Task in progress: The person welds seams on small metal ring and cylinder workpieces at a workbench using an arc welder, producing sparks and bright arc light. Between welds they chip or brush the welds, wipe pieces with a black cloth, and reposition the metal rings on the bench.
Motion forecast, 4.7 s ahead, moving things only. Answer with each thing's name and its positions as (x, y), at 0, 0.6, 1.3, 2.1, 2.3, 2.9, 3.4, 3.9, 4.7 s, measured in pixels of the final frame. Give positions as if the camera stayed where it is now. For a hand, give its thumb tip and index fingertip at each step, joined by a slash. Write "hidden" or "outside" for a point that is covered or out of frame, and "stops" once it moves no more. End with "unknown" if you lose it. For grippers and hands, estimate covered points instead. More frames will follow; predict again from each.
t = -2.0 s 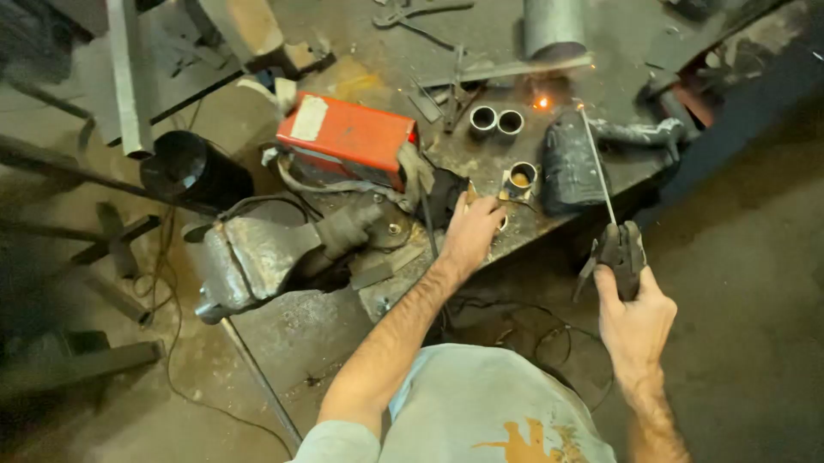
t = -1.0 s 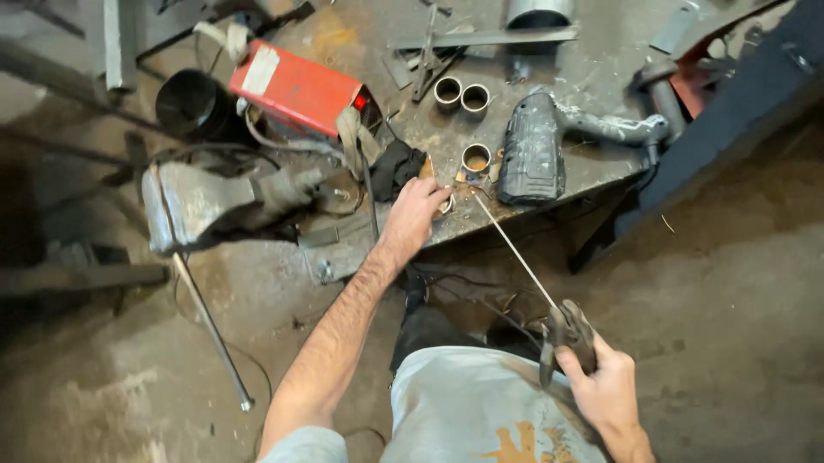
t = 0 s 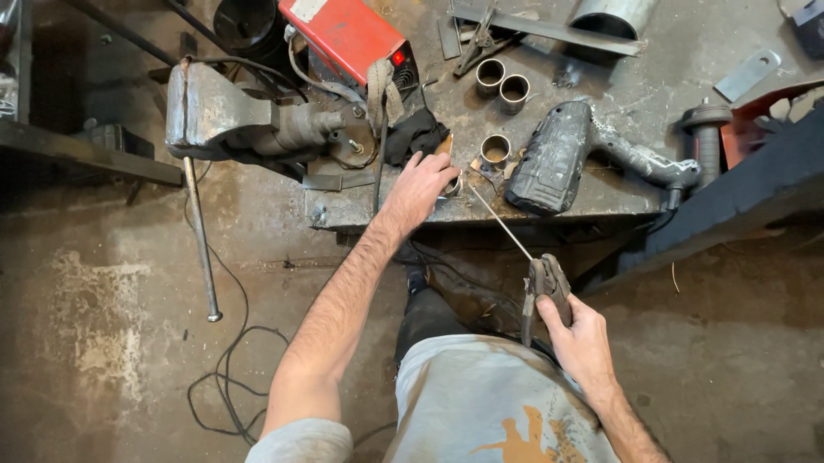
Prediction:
electrode holder with welding rod: (547, 289) (549, 285) (550, 281) (560, 275) (542, 279) (587, 282) (558, 295) (545, 286) (544, 287)
right hand: (540, 300)/(549, 302) (541, 296)/(547, 294) (546, 293)/(550, 296) (571, 288)/(555, 312) (539, 295)/(541, 291) (574, 298)/(567, 307) (552, 308)/(546, 318) (540, 295)/(539, 302) (538, 294)/(536, 313)

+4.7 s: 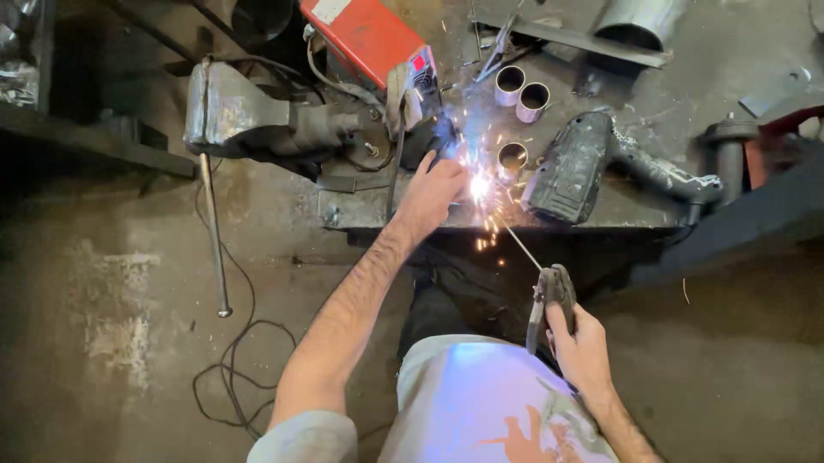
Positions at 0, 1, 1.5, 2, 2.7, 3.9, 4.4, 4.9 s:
right hand: (549, 304)/(545, 323) (562, 291)/(543, 298) (550, 311)/(551, 303) (541, 301)/(544, 297) (539, 306)/(540, 302) (544, 302)/(540, 318) (544, 300)/(539, 318) (560, 314)/(556, 318)

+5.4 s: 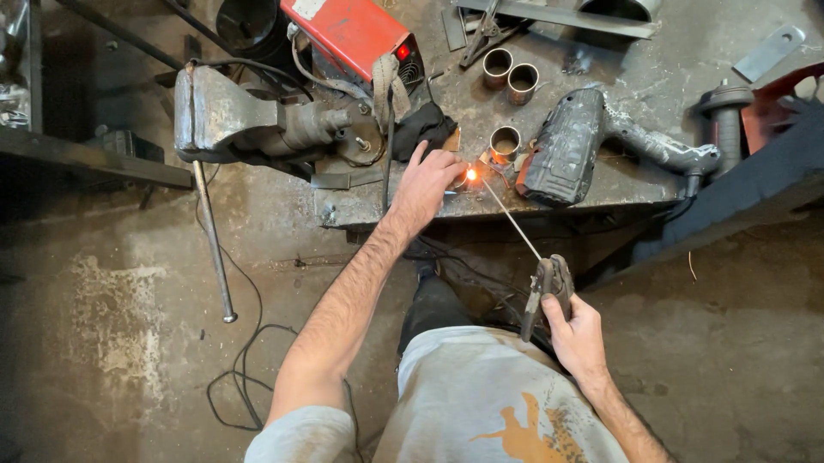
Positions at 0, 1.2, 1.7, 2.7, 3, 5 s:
electrode holder with welding rod: (552, 287) (545, 282) (544, 283) (594, 296) (609, 303) hidden
left hand: (437, 188)/(466, 165) (441, 196)/(462, 184) (441, 195)/(466, 172) (441, 185)/(467, 164) (437, 192)/(463, 164) (324, 17)/(325, 5)
right hand: (546, 298)/(543, 299) (538, 290)/(529, 292) (537, 291)/(533, 300) (584, 317)/(571, 312) (598, 325)/(583, 321) unknown

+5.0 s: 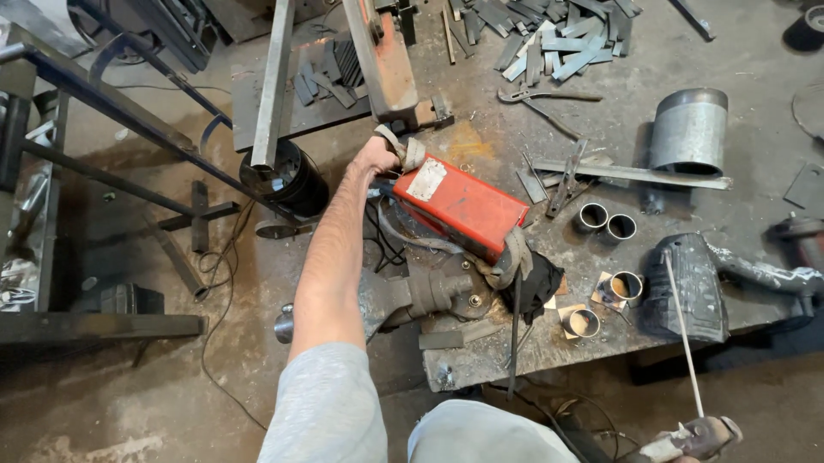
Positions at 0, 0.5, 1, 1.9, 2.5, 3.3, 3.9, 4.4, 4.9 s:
electrode holder with welding rod: hidden hidden (673, 427) (739, 402) (695, 297) (705, 298) outside outside outside
metal ring on square plate: (582, 323) (582, 323) (582, 323) (582, 323) hidden hidden (573, 326) (565, 328) (557, 333)
left hand: (407, 160)/(406, 150) (406, 162)/(408, 151) (397, 161)/(399, 148) (576, 354)/(578, 332) (785, 300)/(816, 251) (748, 289)/(789, 247) (592, 355)/(601, 314) (586, 348)/(596, 319) (585, 352)/(584, 319)

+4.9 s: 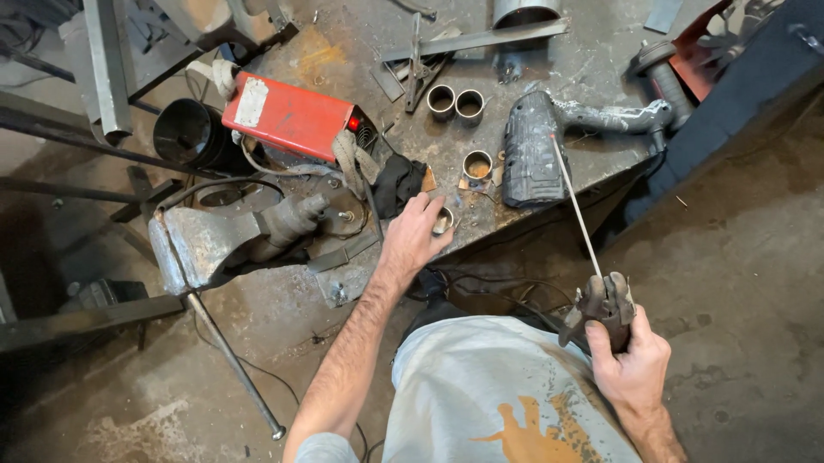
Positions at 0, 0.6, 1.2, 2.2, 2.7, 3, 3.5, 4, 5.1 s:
electrode holder with welding rod: (608, 307) (602, 329) (546, 319) (535, 315) (535, 313) (538, 309) stops
left hand: (450, 232)/(442, 201) (425, 231)/(447, 201) (432, 217)/(434, 193) (441, 223)/(447, 206) (442, 225)/(446, 209) (441, 224)/(447, 207) (440, 224)/(445, 210) (446, 217)/(449, 203) (449, 219)/(455, 196)
right hand: (589, 321)/(610, 309) (588, 337)/(607, 316) (542, 331)/(564, 318) (532, 327)/(552, 307) (531, 323)/(546, 304) (534, 320)/(544, 299) (537, 315)/(542, 298) (538, 314)/(541, 297) (536, 309)/(535, 295)

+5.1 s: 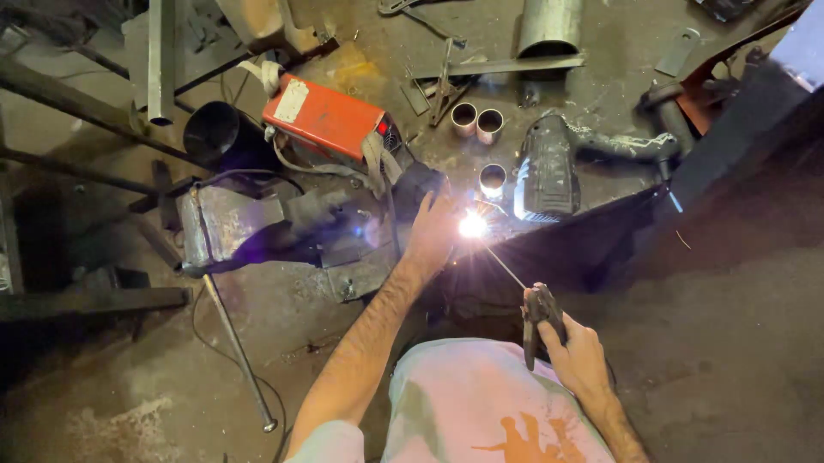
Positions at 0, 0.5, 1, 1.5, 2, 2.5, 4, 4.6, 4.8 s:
electrode holder with welding rod: (542, 316) (550, 317) (555, 319) (550, 318) (553, 319) (573, 322) (633, 356) (617, 337) (612, 337)
metal ring on square plate: hidden hidden (461, 227) (461, 228) (461, 228) (457, 226) hidden (450, 155) (450, 155)
short steel tube ring: (489, 123) (489, 123) (489, 123) (489, 123) (489, 123) (489, 123) (500, 128) (450, 230) (447, 230)
left hand: (463, 232)/(471, 211) (462, 231)/(467, 215) (448, 235)/(464, 217) (449, 239)/(463, 221) (452, 239)/(462, 219) (450, 241)/(465, 209) (492, 141)/(506, 113) (455, 235)/(448, 207) (431, 213)/(432, 206)
right hand: (542, 321)/(541, 309) (547, 325)/(545, 312) (553, 327)/(558, 310) (546, 325)/(554, 307) (549, 328)/(556, 310) (569, 334)/(574, 310) (623, 363)/(621, 358) (613, 349)/(609, 342) (608, 348)/(604, 342)

